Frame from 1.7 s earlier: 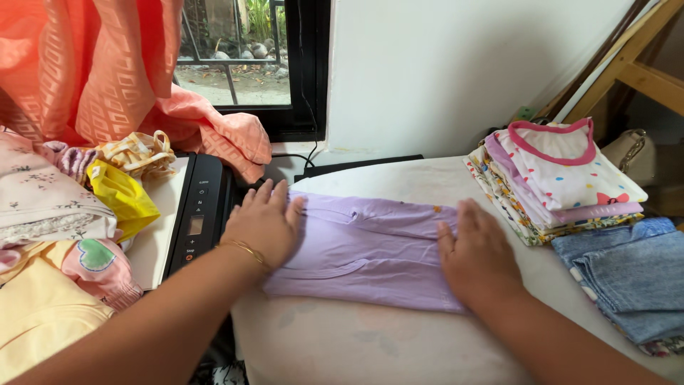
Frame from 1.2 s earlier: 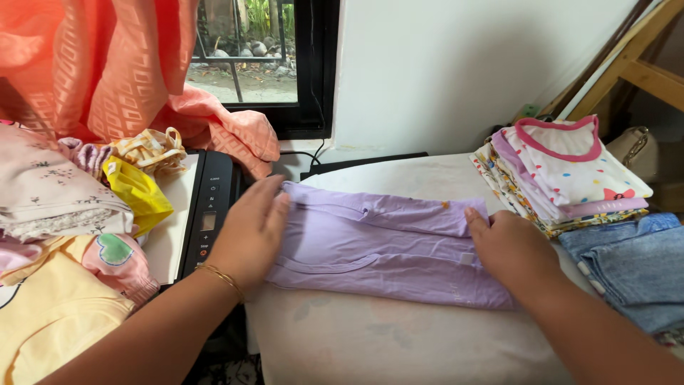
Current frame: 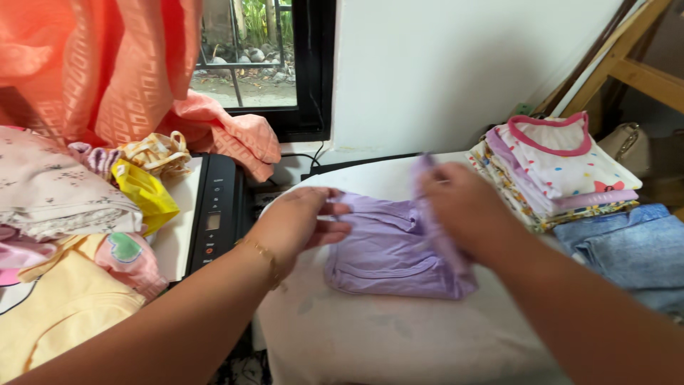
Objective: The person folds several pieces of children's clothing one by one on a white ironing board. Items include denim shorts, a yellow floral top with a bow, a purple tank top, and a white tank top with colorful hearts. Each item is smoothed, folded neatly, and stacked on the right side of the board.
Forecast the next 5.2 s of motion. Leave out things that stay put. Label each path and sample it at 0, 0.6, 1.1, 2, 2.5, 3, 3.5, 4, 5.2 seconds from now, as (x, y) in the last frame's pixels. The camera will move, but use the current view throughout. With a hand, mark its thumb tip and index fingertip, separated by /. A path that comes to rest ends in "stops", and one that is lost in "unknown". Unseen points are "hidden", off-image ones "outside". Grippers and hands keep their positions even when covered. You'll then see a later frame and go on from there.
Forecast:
lavender top with princess print: (393, 241) (381, 241) (389, 233) (385, 233) (394, 244) (391, 242) (311, 250) (446, 249) (576, 148)
left hand: (325, 190)/(340, 197) (355, 211)/(346, 217) (346, 249)/(337, 234) (402, 220)/(388, 181) (379, 224)/(346, 187) (335, 228)/(356, 251) (298, 188)/(360, 200) (420, 163)/(480, 186) (560, 157)/(533, 147)
right hand: (427, 177)/(433, 186) (390, 233)/(384, 224) (381, 291)/(375, 275) (390, 237)/(378, 197) (421, 238)/(432, 201) (425, 221)/(416, 230) (362, 291)/(327, 265) (511, 200)/(453, 213) (611, 134)/(599, 126)

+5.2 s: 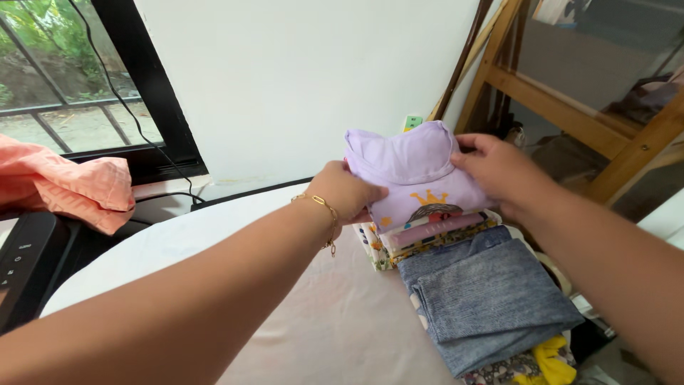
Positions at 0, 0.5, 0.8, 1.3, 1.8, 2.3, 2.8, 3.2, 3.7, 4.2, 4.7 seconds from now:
lavender top with princess print: (411, 176) (403, 177) (401, 178) (395, 174) stops
left hand: (389, 190)/(375, 178) (407, 191)/(392, 151) (406, 195)/(390, 160) (353, 179)/(333, 140) (41, 238)/(20, 195) outside outside outside outside outside outside
right hand: (454, 156)/(450, 147) (404, 175)/(403, 145) (406, 182)/(402, 153) (391, 149)/(395, 122) (111, 188)/(130, 143) outside outside outside outside outside outside

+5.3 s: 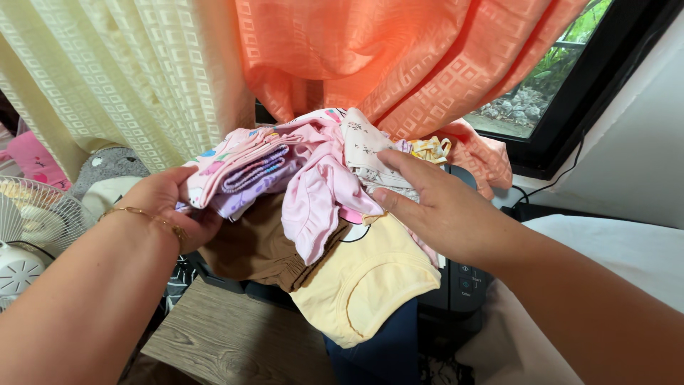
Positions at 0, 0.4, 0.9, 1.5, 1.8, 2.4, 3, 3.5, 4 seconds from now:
bundle of pink and purple printed shorts: (242, 173) (232, 170) (228, 128) (518, 163) outside outside outside outside outside
left hand: (214, 168)/(217, 182) (228, 164)/(223, 174) (234, 122)/(221, 94) (569, 251)/(575, 176) outside outside outside/(643, 305) outside outside/(671, 337)
right hand: (377, 197)/(381, 159) (370, 205)/(373, 161) (379, 176)/(380, 137) (560, 160)/(514, 153) outside outside outside outside outside

